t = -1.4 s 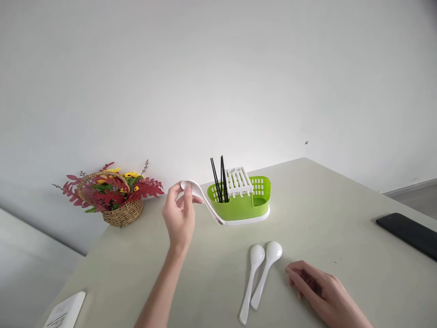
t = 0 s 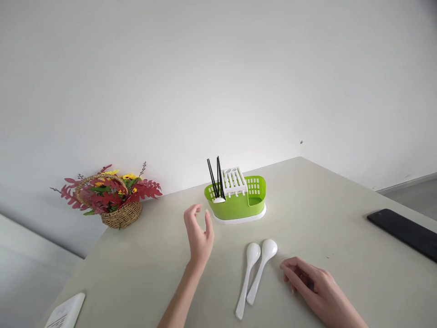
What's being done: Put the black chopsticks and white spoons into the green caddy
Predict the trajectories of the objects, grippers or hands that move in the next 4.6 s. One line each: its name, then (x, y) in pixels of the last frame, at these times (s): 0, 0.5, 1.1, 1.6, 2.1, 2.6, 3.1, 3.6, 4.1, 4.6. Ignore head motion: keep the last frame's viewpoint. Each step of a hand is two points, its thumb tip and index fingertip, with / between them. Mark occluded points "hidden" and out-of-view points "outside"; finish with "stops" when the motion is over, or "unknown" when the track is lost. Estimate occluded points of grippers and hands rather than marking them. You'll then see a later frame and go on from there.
white spoon: (248, 275) (248, 275) (238, 246) (228, 237) (191, 188) (201, 189) (209, 201) stops
white spoon: (262, 267) (262, 267) (262, 267) (262, 267) (262, 267) (262, 267) (262, 267) (262, 267) (270, 253) (259, 251)
left hand: (210, 214)/(206, 206) (256, 257)/(248, 236) (228, 261)/(230, 239) (226, 227)/(226, 213) (180, 179)/(183, 176) (194, 189)/(194, 185) (204, 200)/(210, 197) (209, 213)/(212, 199) (271, 256)/(267, 248) (260, 237)/(260, 233)

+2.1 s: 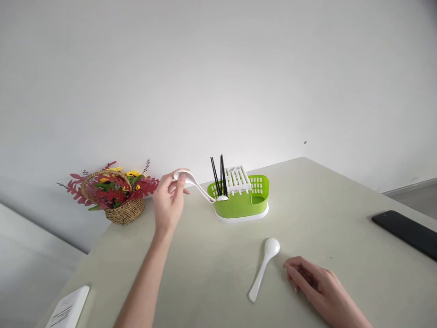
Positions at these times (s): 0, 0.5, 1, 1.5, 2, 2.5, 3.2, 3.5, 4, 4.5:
white spoon: (196, 184) (205, 186) (212, 198) stops
white spoon: (264, 266) (264, 266) (264, 266) (264, 266) (272, 251) (262, 248) (190, 167) (196, 175) (203, 187) (206, 192)
left hand: (185, 175)/(187, 173) (198, 186)/(198, 182) (208, 198)/(213, 194) (212, 211)/(216, 196) (273, 254)/(269, 247) (263, 235)/(263, 231) (186, 166)/(180, 163) (192, 171)/(187, 171) (205, 186)/(205, 185) (207, 190)/(211, 188)

